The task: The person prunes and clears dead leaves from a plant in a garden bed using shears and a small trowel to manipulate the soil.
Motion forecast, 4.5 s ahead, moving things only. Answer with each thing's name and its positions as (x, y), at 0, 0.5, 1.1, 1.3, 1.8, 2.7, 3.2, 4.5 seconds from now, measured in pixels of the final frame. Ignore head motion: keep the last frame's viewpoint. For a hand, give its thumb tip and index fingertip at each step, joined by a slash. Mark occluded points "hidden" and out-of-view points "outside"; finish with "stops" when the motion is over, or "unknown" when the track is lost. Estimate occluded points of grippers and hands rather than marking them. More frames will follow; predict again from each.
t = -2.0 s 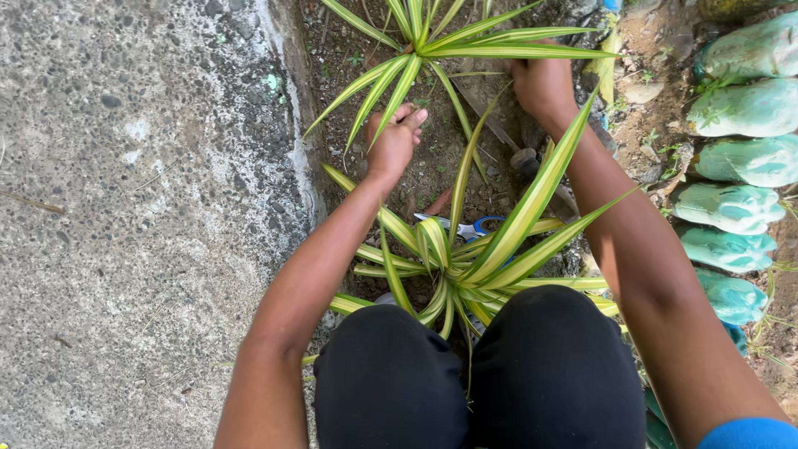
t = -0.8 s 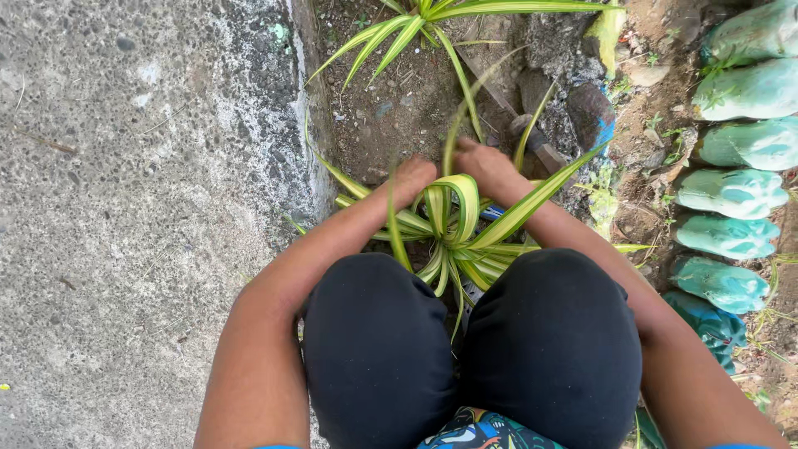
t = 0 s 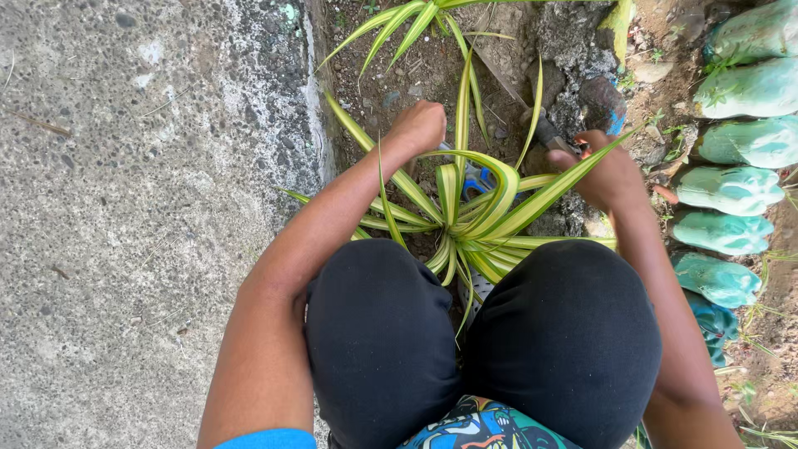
rusty knife-like trowel with dark handle: (529, 112) (529, 112) (529, 112) (541, 104) (550, 117) (451, 180) (439, 163) (389, 145)
blue-handled scissors: (469, 172) (465, 205) stops
orange-brown dead leaf: hidden hidden hidden hidden outside (618, 169) stops
left hand: (428, 129)/(433, 138) (445, 144)/(437, 147) (451, 77)/(455, 83) (439, 2)/outside (449, 16)/(446, 39) (319, 57)/(326, 48) (339, 79)/(346, 71) (340, 76)/(344, 68)
right hand: (558, 158)/(585, 139) (558, 154)/(579, 138) (717, 164)/(768, 148) (563, 159)/(565, 154) (538, 175)/(560, 156) (535, 225)/(517, 187) (525, 199)/(508, 164) (458, 203)/(439, 167)

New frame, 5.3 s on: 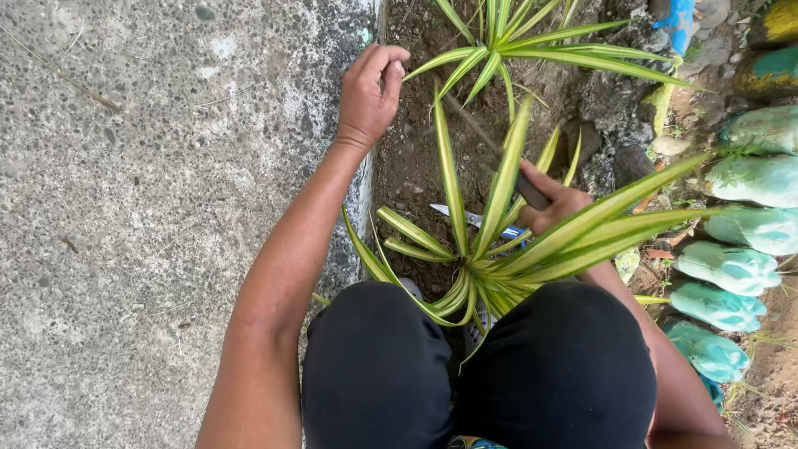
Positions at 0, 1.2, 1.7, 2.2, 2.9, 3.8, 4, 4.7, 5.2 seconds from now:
rusty knife-like trowel with dark handle: (493, 146) (563, 193) (557, 207) (545, 216) (510, 207) (510, 196) (545, 225) (588, 227) (582, 188)
left hand: (399, 61)/(408, 59) (509, 35)/(507, 38) (488, 125)/(486, 133) (499, 109)/(508, 101) (485, 104)/(490, 92) (493, 78)/(501, 83) (473, 92)/(503, 89) (528, 101)/(554, 71) (500, 88)/(510, 68)
right hand: (509, 190)/(514, 155) (596, 263)/(594, 213) (608, 283)/(604, 237) (594, 287)/(580, 244) (539, 267)/(540, 216) (548, 268)/(533, 238) (569, 264)/(570, 234) (615, 273)/(601, 270) (587, 234)/(576, 233)

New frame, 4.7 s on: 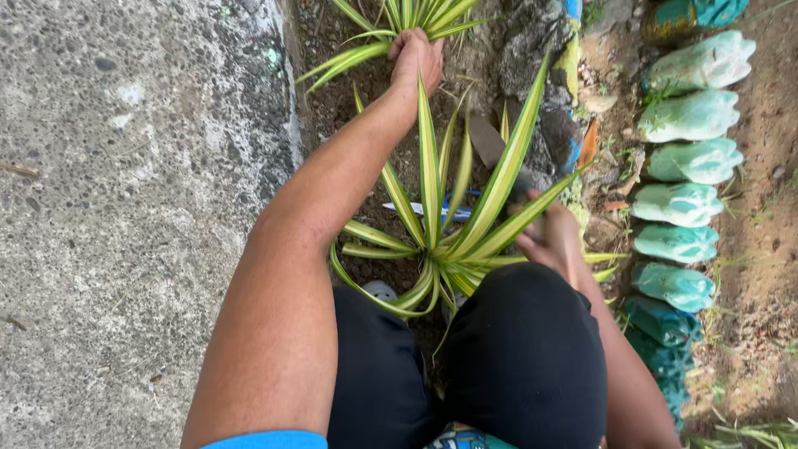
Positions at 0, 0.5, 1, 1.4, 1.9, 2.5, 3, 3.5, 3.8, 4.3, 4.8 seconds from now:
rusty knife-like trowel with dark handle: (499, 156) (485, 124) (485, 107) (479, 100) (474, 129) (475, 127) (455, 158) (417, 161) (472, 159) (473, 145) (473, 151)
left hand: (422, 65)/(437, 34) (400, 64)/(404, 45) (422, 86)/(415, 71) (382, 67)/(392, 56) (384, 41)/(390, 28) (322, 77)/(286, 26) (371, 97)/(352, 93) (363, 125)/(357, 104) (357, 138)/(361, 114) (353, 129)/(354, 115) (357, 123)/(357, 117)
right hand: (534, 190)/(523, 192) (503, 164)/(494, 167) (513, 159)/(509, 148) (499, 138)/(503, 112) (505, 189)/(507, 172) (508, 169)/(497, 160) (499, 201)/(473, 173) (465, 205)/(443, 172) (508, 216)/(496, 185) (508, 189)/(494, 167) (525, 210)/(514, 176)

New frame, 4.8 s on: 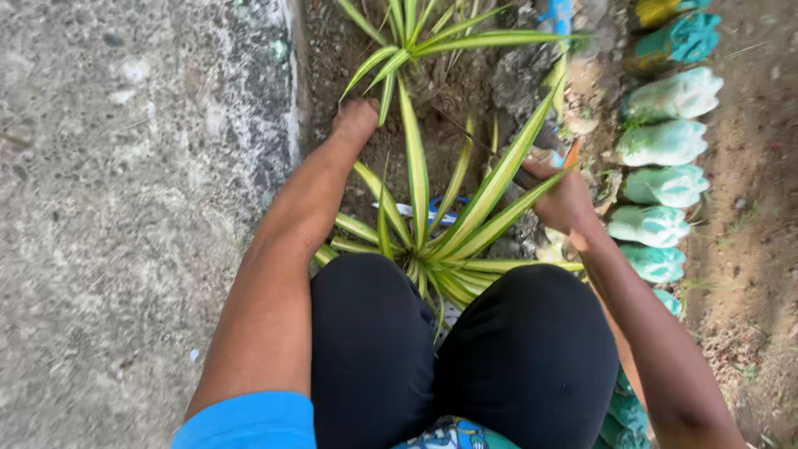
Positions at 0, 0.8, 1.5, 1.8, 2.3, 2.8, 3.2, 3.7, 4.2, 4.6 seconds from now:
rusty knife-like trowel with dark handle: (486, 150) (406, 166) (416, 172) (405, 155) (393, 141) (433, 170) (440, 189) (461, 192) (471, 184) (485, 182)
left hand: (373, 123)/(373, 118) (360, 88)/(358, 68) (360, 73)/(351, 71) (355, 70)/(357, 61) (348, 63)/(349, 57) (346, 50)/(346, 45) (348, 56)/(347, 52) (341, 59)/(339, 55) (341, 55)/(338, 55) (347, 64)/(345, 64)
right hand: (528, 207)/(521, 176) (433, 199)/(432, 174) (439, 206)/(438, 184) (425, 191)/(412, 163) (424, 184)/(415, 156) (460, 209)/(456, 186) (477, 221)/(472, 198) (496, 235)/(487, 213) (504, 232)/(502, 216) (510, 218)/(505, 201)

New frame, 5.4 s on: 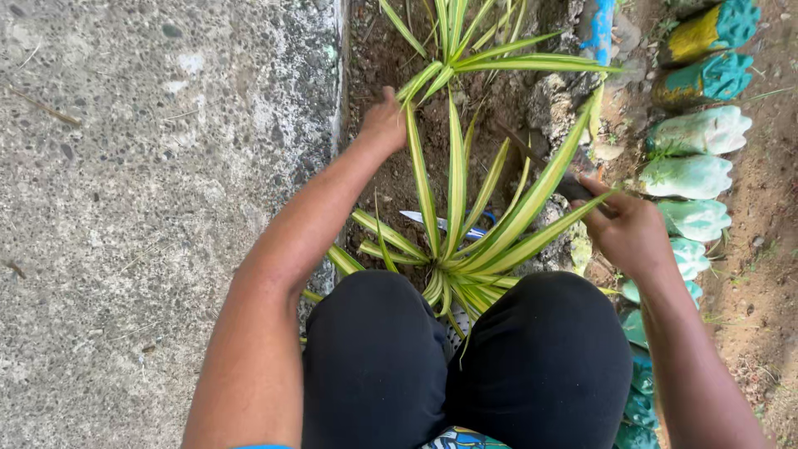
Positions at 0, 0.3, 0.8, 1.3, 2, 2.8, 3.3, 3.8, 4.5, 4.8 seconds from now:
rusty knife-like trowel with dark handle: (539, 160) (518, 140) (505, 159) (477, 174) (404, 125) (552, 167) (535, 127) (491, 166) (427, 138) (497, 148)
left hand: (410, 119)/(409, 94) (430, 134)/(451, 121) (434, 95)/(433, 103) (395, 100)/(393, 90) (368, 72)/(382, 73) (452, 116)/(479, 96) (411, 76)/(410, 60) (339, 12)/(334, 23) (347, 99)/(341, 75) (366, 122)/(372, 109)
right hand: (579, 207)/(586, 187) (550, 177)/(544, 167) (542, 218)/(540, 202) (493, 216)/(497, 187) (434, 170)/(431, 148) (588, 209)/(566, 204) (558, 151)/(542, 150) (541, 212)/(536, 194) (451, 182)/(451, 160) (514, 180)/(510, 158)

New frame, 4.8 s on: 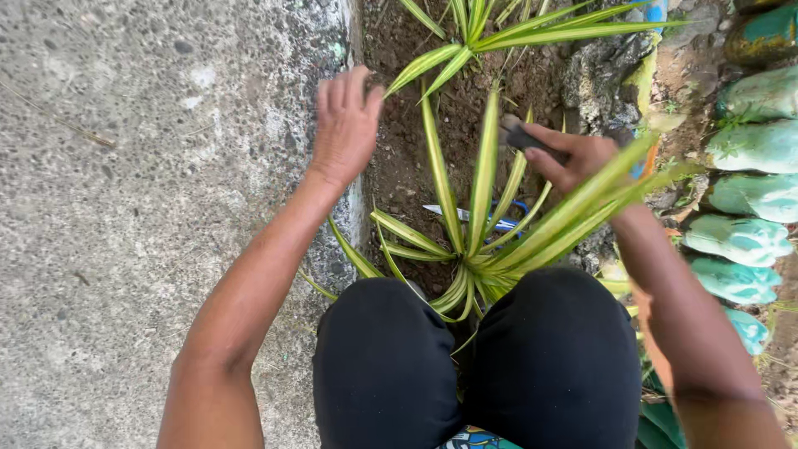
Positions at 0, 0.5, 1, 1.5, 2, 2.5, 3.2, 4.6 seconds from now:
rusty knife-like trowel with dark handle: (509, 125) (511, 162) (511, 156) (521, 152) (494, 172) (445, 141) (530, 140) (608, 156)
left hand: (366, 107)/(371, 93) (506, 206)/(497, 183) (510, 251)/(518, 247) (437, 99)/(433, 73) (426, 62)/(419, 62) (398, 63)/(401, 66) (419, 126)/(424, 103) (479, 143)/(484, 120)
right hand: (529, 159)/(525, 134) (547, 214)/(544, 181) (558, 205)/(559, 176) (561, 193)/(557, 166) (531, 206)/(521, 179) (488, 185)/(480, 162) (561, 194)/(562, 174) (613, 233)/(631, 205)

